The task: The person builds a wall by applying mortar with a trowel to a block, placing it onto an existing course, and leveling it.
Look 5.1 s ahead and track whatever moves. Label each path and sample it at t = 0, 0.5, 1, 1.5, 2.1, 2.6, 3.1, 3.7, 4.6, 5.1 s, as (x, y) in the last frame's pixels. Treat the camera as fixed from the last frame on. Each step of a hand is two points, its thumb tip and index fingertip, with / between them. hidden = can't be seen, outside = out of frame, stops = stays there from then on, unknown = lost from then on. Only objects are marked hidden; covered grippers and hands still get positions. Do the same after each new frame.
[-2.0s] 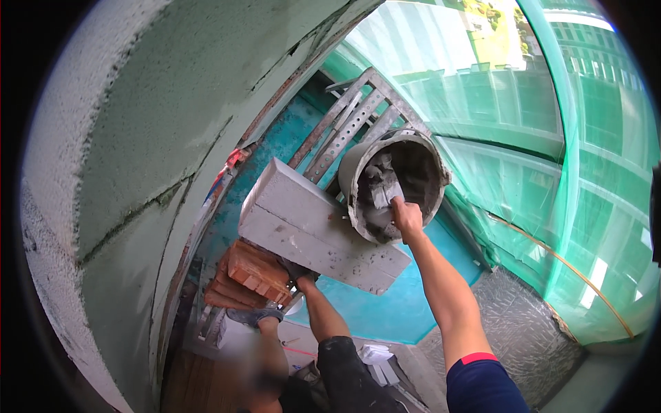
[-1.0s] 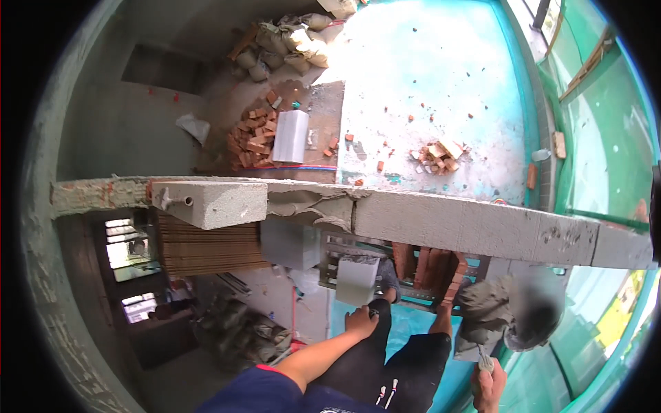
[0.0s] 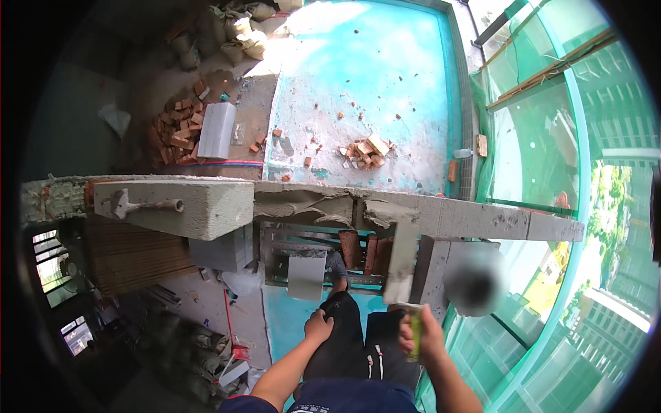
square-bladed trowel with green handle: (404, 287) (324, 247) (419, 244) (458, 245) (382, 237) (374, 249) (402, 246) (345, 208) (475, 221) (485, 190)
left hand: (331, 318)/(322, 313) (289, 325)/(279, 319) (299, 304)/(291, 300) (300, 325)/(293, 326) (282, 339)/(280, 340) (267, 344)/(267, 346) (276, 349)/(275, 348) (285, 329)/(284, 327) (286, 337)/(287, 339) (277, 343)/(278, 344)
right hand: (424, 304)/(408, 318) (323, 263)/(325, 275) (411, 269)/(425, 269) (461, 270)/(458, 278) (397, 263)/(404, 262) (388, 269)/(399, 266) (403, 264)/(412, 261) (358, 242)/(372, 237) (488, 233)/(483, 248) (482, 203)/(475, 215)

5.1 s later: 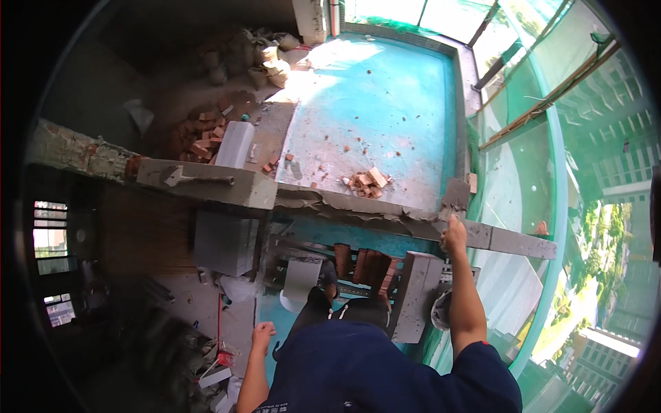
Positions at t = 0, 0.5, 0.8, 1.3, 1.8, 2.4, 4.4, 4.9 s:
square-bladed trowel with green handle: (453, 205) (308, 214) (370, 229) (436, 244) (317, 225) (448, 255) (362, 243) (404, 259)
left hand: (271, 323)/(272, 325) (270, 312)/(271, 314) (267, 311)/(268, 313) (267, 298)/(268, 300) (257, 313)/(258, 315) (270, 300)/(271, 303) (253, 324)/(252, 327) (248, 308)/(247, 310)
right hand: (450, 215)/(445, 226) (306, 236)/(318, 239) (362, 250)/(373, 254) (433, 257)/(429, 266) (315, 240)/(320, 250) (450, 268)/(442, 277) (355, 272)/(362, 268) (389, 282)/(397, 280)

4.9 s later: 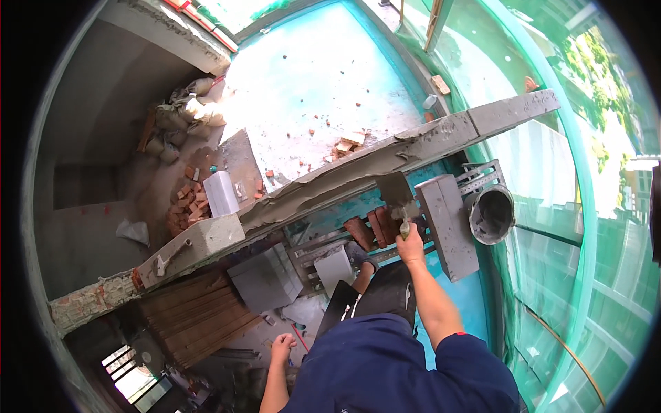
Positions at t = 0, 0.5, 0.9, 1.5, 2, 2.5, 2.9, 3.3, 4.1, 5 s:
square-bladed trowel with green handle: (400, 202) (429, 162) (437, 188) (362, 221) (459, 185) (330, 203) (281, 233) (424, 164) (479, 245) (479, 230)
left hand: (289, 334)/(291, 335) (291, 327)/(292, 327) (291, 323)/(292, 323) (295, 326)/(296, 327) (301, 322)/(303, 322) (313, 323)/(316, 323) (314, 341)/(317, 341) (305, 312)/(308, 313) (300, 313)/(299, 316) (298, 330)/(298, 336)
right hand: (400, 234)/(407, 227) (419, 193)/(420, 195) (429, 213)/(430, 213) (371, 247)/(373, 244) (445, 205)/(450, 207) (331, 209)/(332, 221) (287, 247)/(305, 246) (426, 188)/(438, 191) (478, 248)/(470, 261) (483, 228)/(484, 238)

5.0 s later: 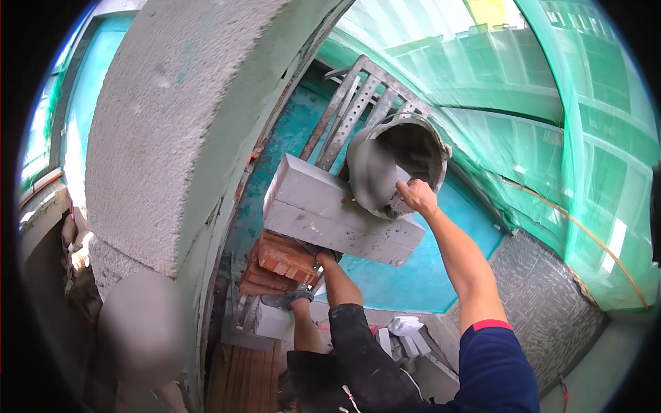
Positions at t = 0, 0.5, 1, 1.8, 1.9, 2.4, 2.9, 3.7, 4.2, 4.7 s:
square-bladed trowel with green handle: (396, 188) (417, 197) (261, 191) (243, 218) (271, 206) (414, 211) (401, 181) (398, 204) (328, 314) (303, 410)
left hand: outside outside (301, 411)/(305, 412) (304, 407)/(307, 405) (304, 406)/(307, 403) (309, 410)/(315, 410) (301, 412)/(305, 410) (282, 409)/(289, 409) (231, 393)/(235, 398) (219, 394)/(220, 390)
right hand: (400, 185)/(409, 192) (432, 235)/(424, 243) (250, 252)/(252, 243) (238, 252)/(241, 233) (258, 252)/(260, 233) (420, 228)/(428, 229) (416, 188)/(422, 185) (413, 213)/(419, 216) (334, 349)/(319, 340) outside/(303, 412)

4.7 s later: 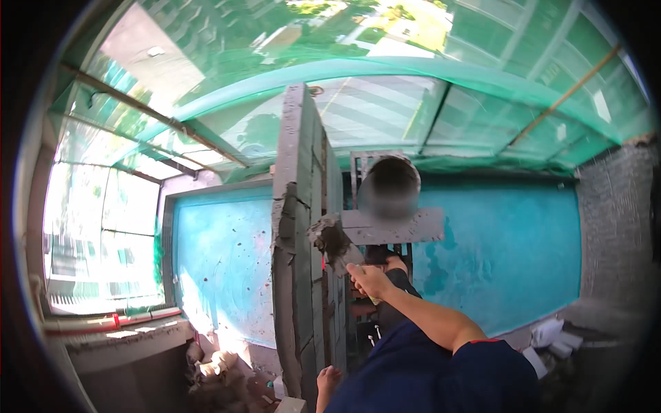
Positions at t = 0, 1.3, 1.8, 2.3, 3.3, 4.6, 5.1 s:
square-bladed trowel with green handle: (341, 252) (316, 158) (318, 186) (322, 169) (319, 135) (279, 140) (293, 105)
left hand: (330, 366)/(332, 367) (377, 369)/(381, 369) (371, 369)/(375, 370) (374, 363)/(379, 363) (382, 368)/(387, 367) (403, 355)/(408, 354) (408, 354)/(414, 354)
right hand: (351, 266)/(356, 282) (332, 163)/(335, 154) (320, 193)/(325, 198) (334, 181)/(343, 186) (330, 134)/(344, 141) (286, 133)/(297, 126) (301, 100)/(312, 110)

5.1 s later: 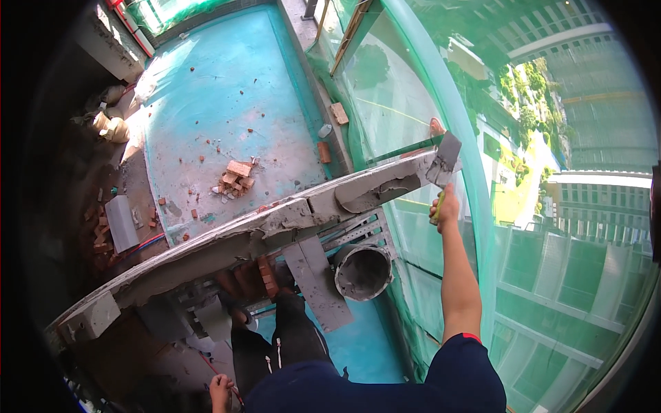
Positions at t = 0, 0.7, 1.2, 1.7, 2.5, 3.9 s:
square-bladed trowel with green handle: (442, 170) (430, 194) (339, 237) (273, 254) (417, 209) (448, 174)
left hand: (223, 374)/(225, 376) (213, 363)/(214, 363) (219, 359)/(221, 360) (202, 353)/(204, 353) (202, 361)/(203, 362) (221, 368)/(222, 366)
right hand: (451, 184)/(438, 195) (449, 206)/(437, 219) (361, 252)/(352, 269) (283, 273)/(275, 280) (420, 225)/(428, 230) (460, 180)/(457, 191)

